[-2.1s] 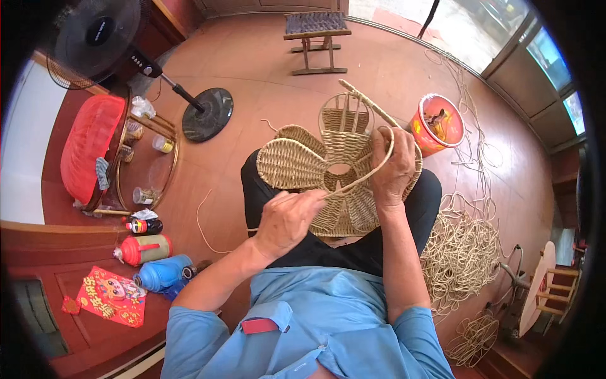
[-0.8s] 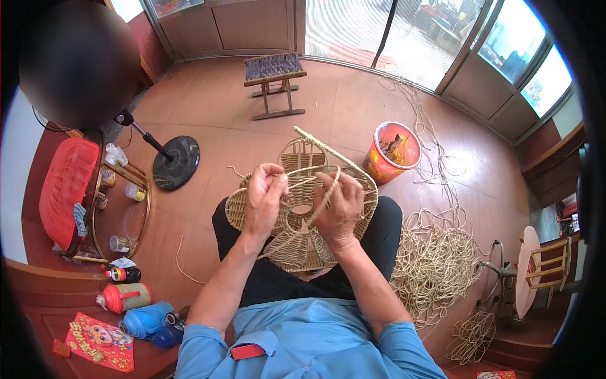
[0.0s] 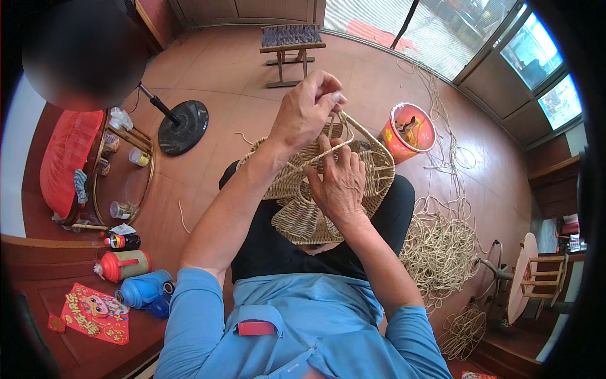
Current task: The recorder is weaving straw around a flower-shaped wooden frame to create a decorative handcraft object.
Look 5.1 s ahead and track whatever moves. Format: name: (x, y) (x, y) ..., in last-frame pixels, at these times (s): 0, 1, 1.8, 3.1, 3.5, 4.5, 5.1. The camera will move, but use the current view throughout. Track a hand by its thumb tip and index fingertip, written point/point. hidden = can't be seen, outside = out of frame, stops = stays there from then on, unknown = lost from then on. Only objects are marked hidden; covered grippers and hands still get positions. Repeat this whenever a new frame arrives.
long straw weaving strand: (339, 144) (342, 148) (228, 139) (151, 192) (212, 272) (322, 145) (348, 125)
left hand: (339, 91)/(336, 87) (323, 125)/(314, 111) (169, 149)/(163, 139) (64, 243)/(67, 247) (167, 245)/(162, 234) (305, 144)/(307, 138) (324, 135)/(320, 133)
right hand: (311, 169)/(325, 136) (319, 164)/(325, 138) (293, 144)/(299, 140) (295, 136)/(297, 105) (287, 134)/(285, 105) (342, 141)/(339, 130) (357, 137)/(370, 107)

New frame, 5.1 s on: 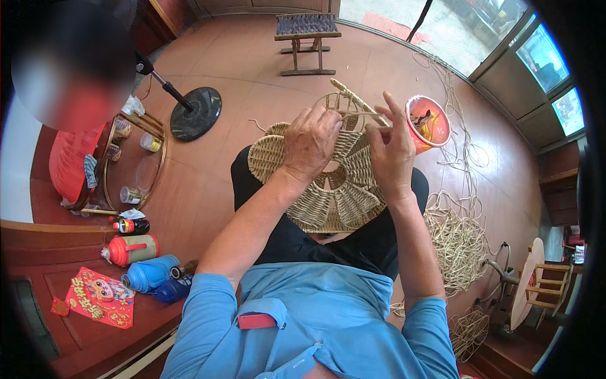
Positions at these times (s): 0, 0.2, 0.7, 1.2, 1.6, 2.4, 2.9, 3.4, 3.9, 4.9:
long straw weaving strand: (364, 114) (355, 103) (341, 111) (384, 123) (436, 157) (424, 214) (429, 179) (332, 107) (353, 102) (283, 112)
left hand: (339, 123)/(335, 121) (339, 121)/(336, 119) (338, 131)/(336, 126) (361, 133)/(362, 127) (360, 136)/(362, 130) (361, 120)/(362, 117) (369, 123)/(360, 110) (319, 109)/(320, 102) (345, 94)/(345, 93) (247, 113)/(245, 101)
right hand: (372, 126)/(386, 97) (375, 131)/(395, 99) (348, 127)/(365, 89) (406, 134)/(406, 115) (495, 189)/(498, 187) (474, 272)/(473, 279) (468, 208)/(480, 199) (347, 151)/(346, 124) (331, 154)/(340, 120) (319, 130)/(321, 124)

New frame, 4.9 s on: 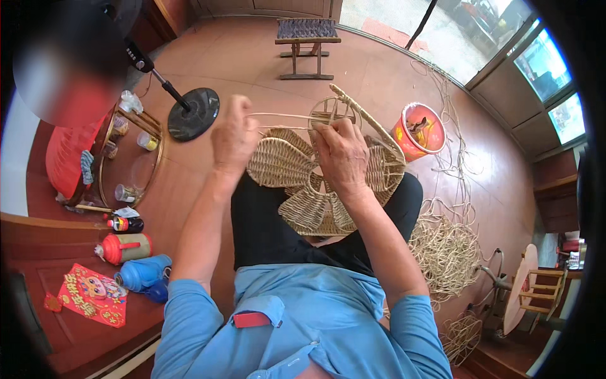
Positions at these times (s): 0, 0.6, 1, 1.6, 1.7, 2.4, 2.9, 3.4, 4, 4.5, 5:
long straw weaving strand: (282, 116) (192, 149) (177, 174) (293, 111) (291, 110) (338, 134) (347, 109) (342, 122) (420, 147) (441, 196) (418, 202)
left hand: (247, 115)/(246, 103) (101, 185)/(101, 184) (102, 190)/(107, 200) (206, 163)/(202, 152) (208, 152)/(205, 141) (321, 134)/(325, 129) (337, 128)/(336, 124) (332, 133)/(333, 128) (360, 139)/(361, 135) (363, 136)/(361, 131) (360, 129)/(360, 119)
right hand: (317, 135)/(320, 128) (303, 129)/(312, 119) (301, 127)/(304, 113) (300, 122)/(309, 97) (300, 119)/(311, 96) (355, 133)/(355, 130) (355, 131)/(363, 104) (347, 131)/(366, 98) (468, 170)/(470, 164) (493, 234)/(492, 244) (465, 241)/(465, 248)

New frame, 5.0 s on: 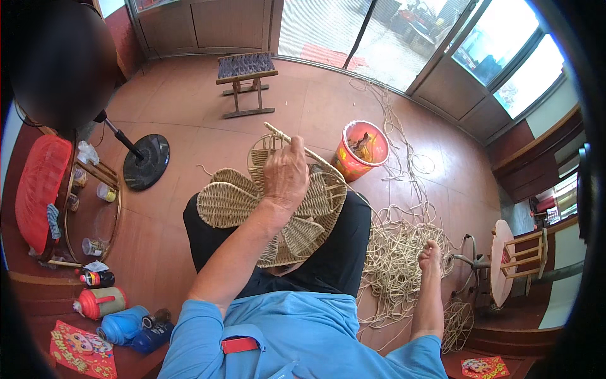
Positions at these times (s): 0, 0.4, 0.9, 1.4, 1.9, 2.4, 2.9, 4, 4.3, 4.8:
long straw weaving strand: (374, 213) (358, 189) (268, 164) (194, 203) (216, 240) (313, 211) (297, 181) (284, 173) stops
left hand: (299, 159)/(297, 150) (304, 157)/(296, 151) (250, 168)/(247, 163) (99, 219)/(104, 223) (142, 267)/(142, 269) (286, 266)/(286, 259) (291, 159)/(287, 152) (245, 131)/(242, 125) (283, 127)/(282, 122) (270, 144)/(266, 124)
right hand: (429, 238)/(431, 244) (402, 195)/(414, 182) (288, 175)/(289, 164) (299, 168)/(303, 164) (302, 162)/(306, 158) (300, 162)/(305, 161) (295, 165)/(299, 164) (275, 187)/(277, 160) (264, 194)/(278, 156) (269, 190)/(277, 161)

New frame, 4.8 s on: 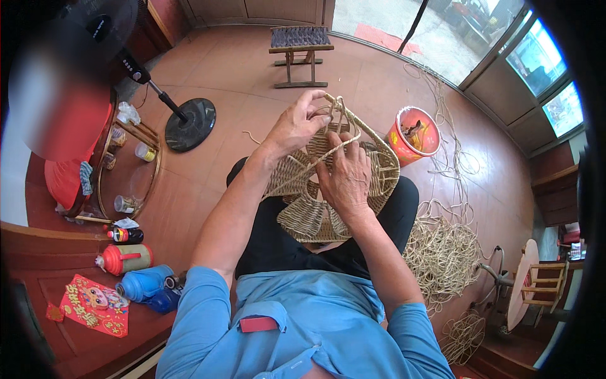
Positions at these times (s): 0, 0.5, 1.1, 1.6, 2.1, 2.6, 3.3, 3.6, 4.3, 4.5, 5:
long straw weaving strand: (336, 148) (336, 152) (293, 121) (220, 136) (181, 206) (276, 129) (353, 150) (389, 186) (247, 143) (233, 144) (204, 146)
left hand: (327, 116)/(324, 95) (324, 119)/(321, 111) (270, 125)/(262, 131) (133, 156)/(130, 163) (119, 220)/(128, 232) (186, 180)/(197, 191) (346, 162)/(346, 156) (316, 197)/(312, 192) (209, 169)/(204, 168) (191, 176)/(186, 172) (118, 176)/(116, 179)
right hand: (321, 162)/(333, 133) (322, 160)/(333, 133) (311, 143)/(316, 136) (302, 136)/(308, 133) (299, 132)/(300, 107) (292, 133)/(303, 97) (363, 134)/(361, 124) (464, 173)/(463, 171) (331, 140)/(340, 134) (302, 137)/(311, 131) (302, 127)/(307, 120)

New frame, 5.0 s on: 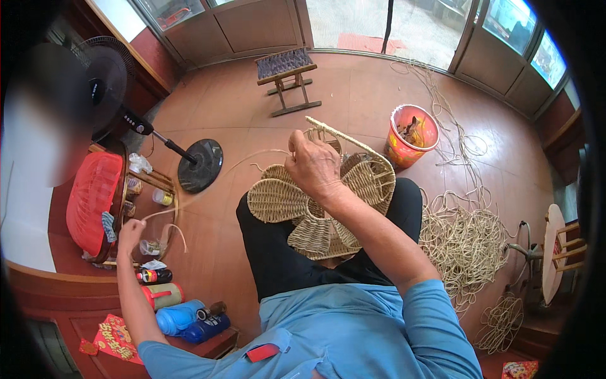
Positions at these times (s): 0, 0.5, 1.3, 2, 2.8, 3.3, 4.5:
long straw weaving strand: (213, 187) (262, 182) (297, 170) (332, 136) (324, 147) (355, 146) (393, 173)
left hand: (142, 222)/(140, 225) (242, 210)/(242, 208) (286, 170)/(287, 164) (320, 154)/(317, 151) (320, 159)/(322, 152) (333, 157)/(335, 152) (340, 153)/(341, 147)
right hand: (294, 154)/(297, 146) (292, 159)/(298, 118) (313, 153)/(315, 147) (342, 130)/(346, 120) (333, 152)/(343, 115) (377, 149)/(375, 137) (444, 188)/(446, 163)

